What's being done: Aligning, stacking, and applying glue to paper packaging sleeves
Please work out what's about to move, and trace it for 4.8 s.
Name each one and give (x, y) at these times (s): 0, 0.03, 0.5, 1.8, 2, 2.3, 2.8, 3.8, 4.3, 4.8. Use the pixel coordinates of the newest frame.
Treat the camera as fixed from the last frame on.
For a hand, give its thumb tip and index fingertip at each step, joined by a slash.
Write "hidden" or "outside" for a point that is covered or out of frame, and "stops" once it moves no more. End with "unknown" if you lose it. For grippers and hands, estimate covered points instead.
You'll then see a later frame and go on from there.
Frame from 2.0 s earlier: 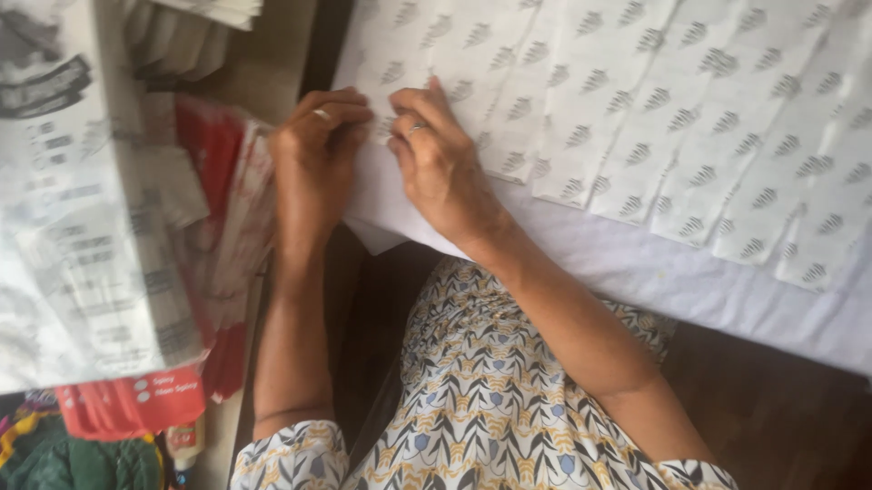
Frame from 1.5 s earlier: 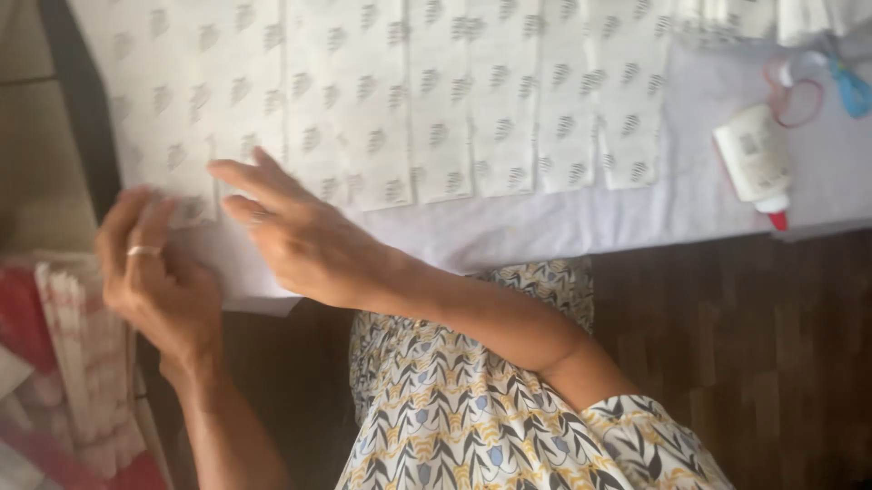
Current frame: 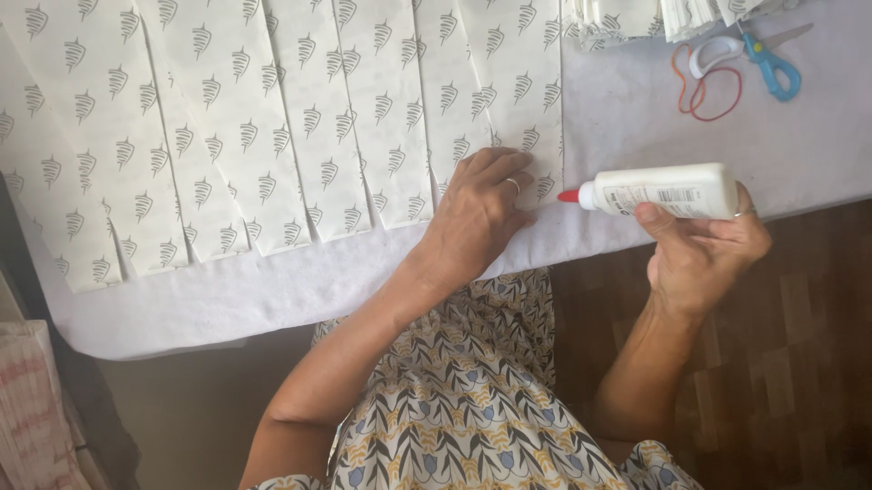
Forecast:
white glue bottle with red tip: (657, 192) (656, 191) (661, 195) (611, 194) (577, 193) (531, 197) (538, 196) (470, 202) (508, 199) (489, 206)
left hand: (530, 218)/(527, 184) (530, 218)/(528, 183) (537, 217)/(527, 182) (468, 200)/(460, 196) (471, 225)/(464, 194) (472, 227)/(465, 189) (457, 197)/(466, 185) (401, 245)/(391, 208) (395, 223)/(387, 202) (379, 204)/(387, 197)
right hand: (640, 199)/(680, 187) (642, 199)/(683, 187) (647, 201)/(683, 196) (610, 207)/(639, 189) (572, 205)/(606, 187) (527, 209)/(566, 177) (538, 207)/(568, 188) (475, 214)/(504, 176) (512, 210)/(546, 173) (500, 212)/(529, 178)

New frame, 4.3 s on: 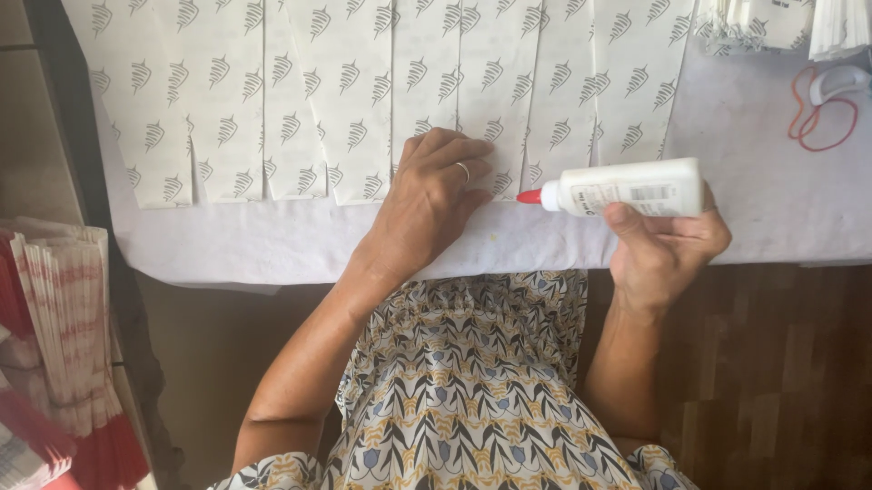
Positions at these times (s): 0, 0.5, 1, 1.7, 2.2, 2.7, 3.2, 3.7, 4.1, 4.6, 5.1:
white glue bottle with red tip: (623, 189) (610, 191) (534, 177) (543, 178) (544, 179) (465, 169) (429, 174) (416, 178) (473, 172) (357, 168) (383, 160)
left hand: (486, 194)/(486, 172) (480, 172)/(488, 166) (418, 202)/(417, 185) (419, 196)/(420, 181) (398, 178)/(417, 179) (351, 207)/(344, 190) (346, 203)/(345, 182) (337, 193)/(341, 185) (285, 184)/(319, 175) (282, 213)/(273, 180) (281, 197)/(274, 178)
right hand: (605, 203)/(654, 171) (598, 203)/(639, 173) (522, 194)/(560, 158) (530, 194)/(567, 157) (534, 193)/(567, 161) (456, 186)/(486, 157) (420, 190)/(449, 156) (404, 195)/(435, 163) (464, 188)/(496, 154) (346, 189)/(372, 153) (372, 179)/(398, 147)

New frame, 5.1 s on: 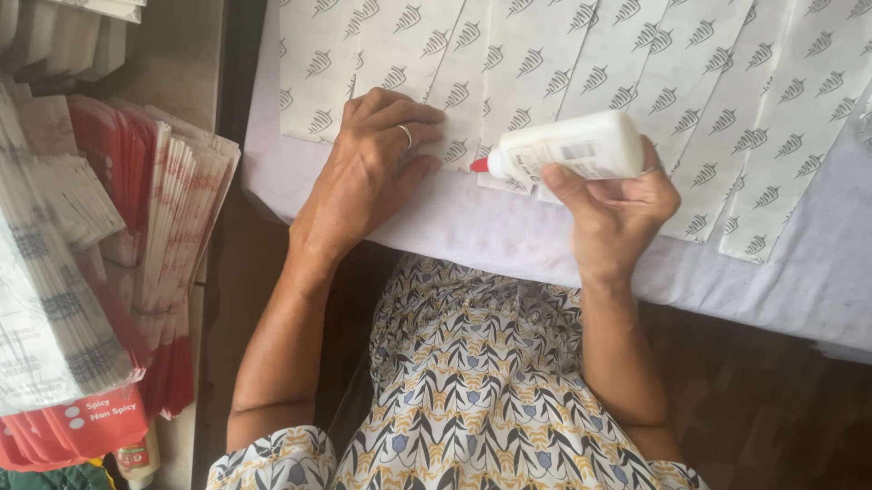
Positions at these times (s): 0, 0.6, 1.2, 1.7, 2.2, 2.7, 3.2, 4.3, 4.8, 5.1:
white glue bottle with red tip: (567, 150) (545, 153) (466, 121) (453, 118) (420, 106) (467, 106) (340, 86) (330, 80) (530, 104) outside
left hand: (437, 158)/(442, 138) (425, 138)/(441, 138) (357, 154)/(373, 116) (353, 156)/(370, 118) (335, 140)/(372, 124) (284, 109)/(288, 96) (268, 151)/(290, 99) (265, 135)/(287, 100) (261, 145)/(294, 110) (365, 126)/(379, 111)
right hand: (548, 166)/(587, 141) (529, 170)/(566, 137) (447, 140)/(482, 114) (438, 143)/(465, 100) (403, 134)/(434, 102) (446, 129)/(482, 96) (321, 118)/(347, 74) (314, 113)/(340, 67) (532, 130)/(553, 98) outside

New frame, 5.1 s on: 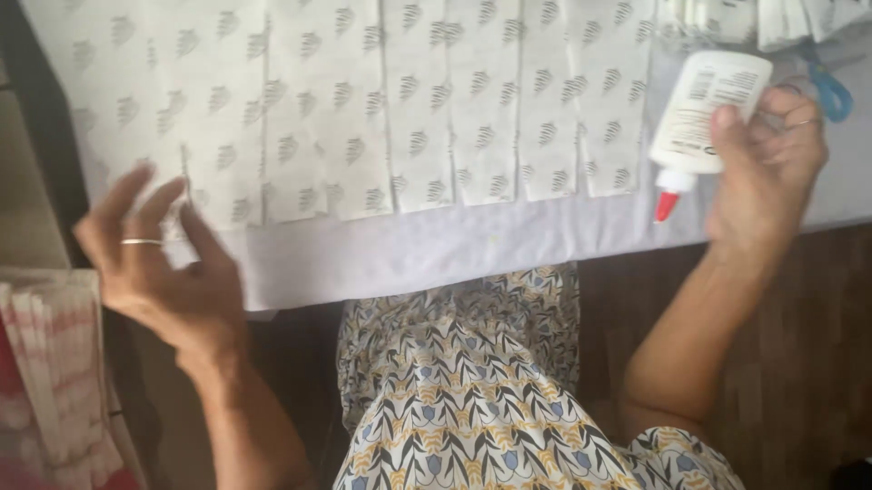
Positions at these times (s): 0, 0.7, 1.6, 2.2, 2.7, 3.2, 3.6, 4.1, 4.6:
white glue bottle with red tip: (706, 118) (746, 152) stops
white printed paper sleeve: (612, 88) (634, 79) (612, 86) stops
left hand: (185, 198)/(191, 181) (612, 192)/(626, 178) (586, 175)/(584, 178) (598, 186)/(595, 172) (580, 188)/(589, 177) (542, 195)/(567, 184) (523, 197)/(530, 191) (533, 191)/(532, 188) (529, 182)/(523, 184)
right hand: (713, 115)/(743, 101) (648, 189)/(656, 179) (633, 172)/(649, 180) (640, 164)/(654, 163) (623, 165)/(652, 161) (622, 177)/(629, 166) (571, 188)/(573, 182) (576, 184)/(575, 184) (571, 172)/(581, 178)

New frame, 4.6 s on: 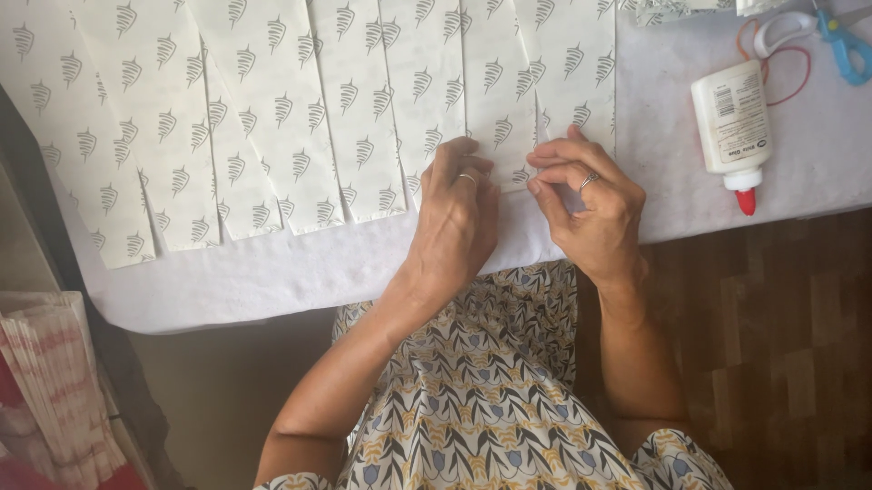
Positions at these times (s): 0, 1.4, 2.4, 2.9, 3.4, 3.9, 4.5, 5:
white printed paper sleeve: (425, 88) (425, 88) (427, 91) (429, 91) (434, 91) (426, 94) (445, 85) (445, 85)
left hand: (488, 186)/(483, 188) (474, 192)/(487, 179) (409, 198)/(405, 201) (407, 201)/(404, 194) (414, 194)/(404, 187) (392, 215)/(402, 201) (353, 215)/(353, 203) (358, 214)/(359, 212)
right hand: (525, 172)/(536, 179) (539, 168)/(525, 155) (446, 191)/(455, 198) (436, 187)/(445, 174) (443, 188)/(442, 178) (442, 185)/(429, 176) (392, 213)/(379, 201) (398, 207)/(400, 205)

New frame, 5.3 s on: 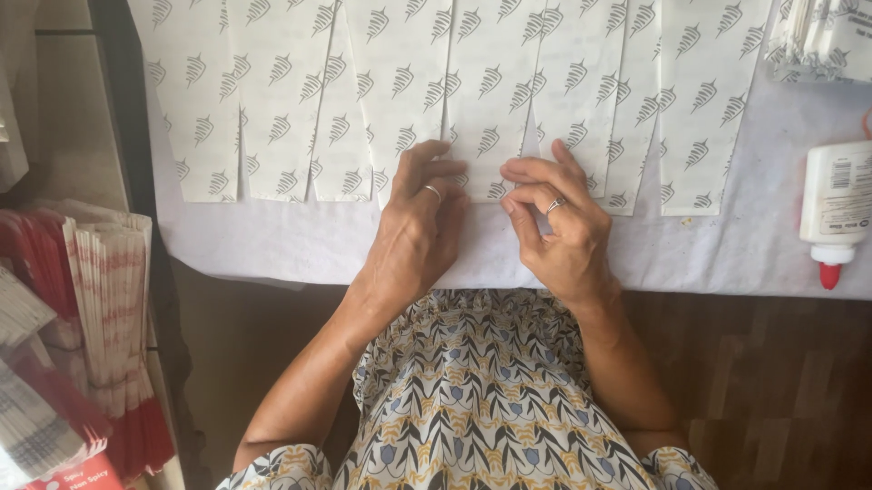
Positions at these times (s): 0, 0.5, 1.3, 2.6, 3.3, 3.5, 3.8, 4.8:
white printed paper sleeve: (405, 88) (405, 88) (405, 88) (410, 100) (408, 102) (408, 102) (404, 103) (393, 103)
left hand: (461, 196)/(458, 198) (456, 192)/(455, 177) (459, 193)/(462, 180) (385, 197)/(384, 197) (382, 194)/(379, 182) (411, 191)/(385, 176) (390, 192)/(380, 180) (312, 208)/(310, 203)
right hand: (500, 193)/(510, 200) (488, 187)/(503, 178) (495, 186)/(503, 184) (428, 195)/(436, 203) (423, 194)/(430, 182) (426, 191)/(430, 181) (425, 191)/(429, 184) (352, 205)/(354, 203)

